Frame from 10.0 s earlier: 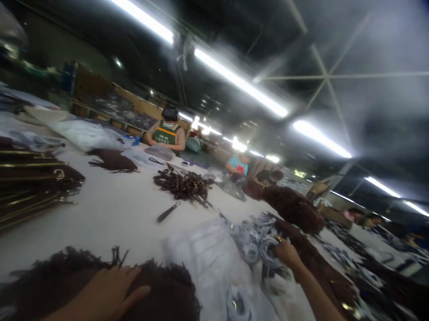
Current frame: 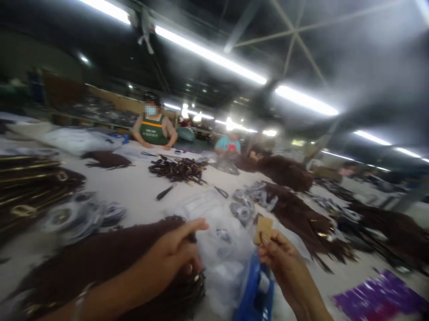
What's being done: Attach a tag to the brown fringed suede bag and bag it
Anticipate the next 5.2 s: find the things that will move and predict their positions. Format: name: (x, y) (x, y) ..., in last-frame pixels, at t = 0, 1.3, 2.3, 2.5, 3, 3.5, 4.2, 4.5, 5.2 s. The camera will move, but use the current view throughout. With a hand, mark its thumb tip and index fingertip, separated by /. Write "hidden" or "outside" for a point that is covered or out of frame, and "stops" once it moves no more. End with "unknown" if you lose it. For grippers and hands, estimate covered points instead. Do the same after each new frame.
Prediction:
tan cardboard tag: (263, 230) (62, 264) hidden hidden hidden hidden hidden hidden hidden
brown fringed suede bag: (114, 263) (63, 268) (78, 254) (78, 253) (78, 251) (84, 247) (89, 245) stops
left hand: (202, 244)/(207, 224) outside outside outside outside outside outside outside outside
right hand: (262, 237)/(263, 240) outside (14, 283)/(20, 292) (15, 286)/(15, 297) (20, 277)/(26, 284) (27, 279)/(23, 290) (21, 277)/(19, 290) (24, 275)/(20, 289) (32, 281)/(21, 293)

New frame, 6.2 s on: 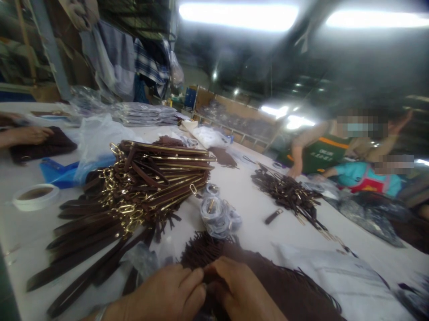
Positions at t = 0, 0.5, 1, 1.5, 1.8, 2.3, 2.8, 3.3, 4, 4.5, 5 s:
white tag string: hidden hidden hidden (216, 295) (217, 287) (214, 291) (214, 284) (217, 291) (213, 287) (208, 290) (209, 293)
brown fringed suede bag: (265, 285) (266, 285) (266, 286) (264, 290) (268, 300) (274, 311) (274, 312) (275, 315) (274, 306) (271, 300) (269, 295)
left hand: (190, 294)/(201, 294) (193, 304)/(201, 301) (191, 301)/(203, 298) (191, 284)/(205, 273) (216, 296)/(210, 312) (208, 307)/(205, 301) (211, 293)/(201, 305) (220, 311)/(207, 298) (204, 293)/(202, 302) (199, 303)/(198, 297) (181, 297)/(192, 299)
right hand: (217, 285)/(202, 281) (217, 291)/(204, 289) (218, 289)/(206, 286) (227, 290)/(224, 299) (225, 290)/(221, 303) (222, 292)/(215, 296) (222, 285)/(218, 296) (225, 283)/(231, 311) (223, 283)/(221, 297) (222, 286)/(219, 299) (220, 290)/(218, 299)

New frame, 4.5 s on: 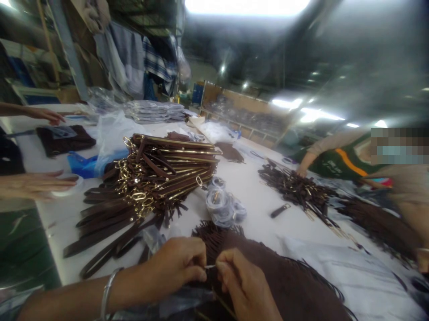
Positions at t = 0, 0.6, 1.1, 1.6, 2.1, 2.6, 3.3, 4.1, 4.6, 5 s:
tan cardboard tag: hidden hidden hidden hidden hidden (242, 259) hidden hidden hidden (230, 268)
white tag string: (210, 267) (211, 269) (210, 268) (209, 272) (209, 276) (207, 275) (208, 257) (216, 264) (211, 250) (212, 251)
brown fringed suede bag: (268, 278) (267, 275) (268, 274) (265, 271) (262, 267) (262, 269) (263, 270) (270, 281) (270, 286) (273, 288)
left hand: (202, 276)/(202, 272) (187, 271)/(196, 274) (191, 272)/(199, 272) unknown
right hand: (222, 263)/(220, 275) (221, 267)/(220, 275) (223, 265)/(217, 270) (215, 267)/(204, 268) (219, 271)/(210, 274) (215, 277)/(209, 279) (212, 264)/(208, 267) (226, 260)/(218, 264) (239, 271)/(230, 271) (242, 278)/(233, 259)

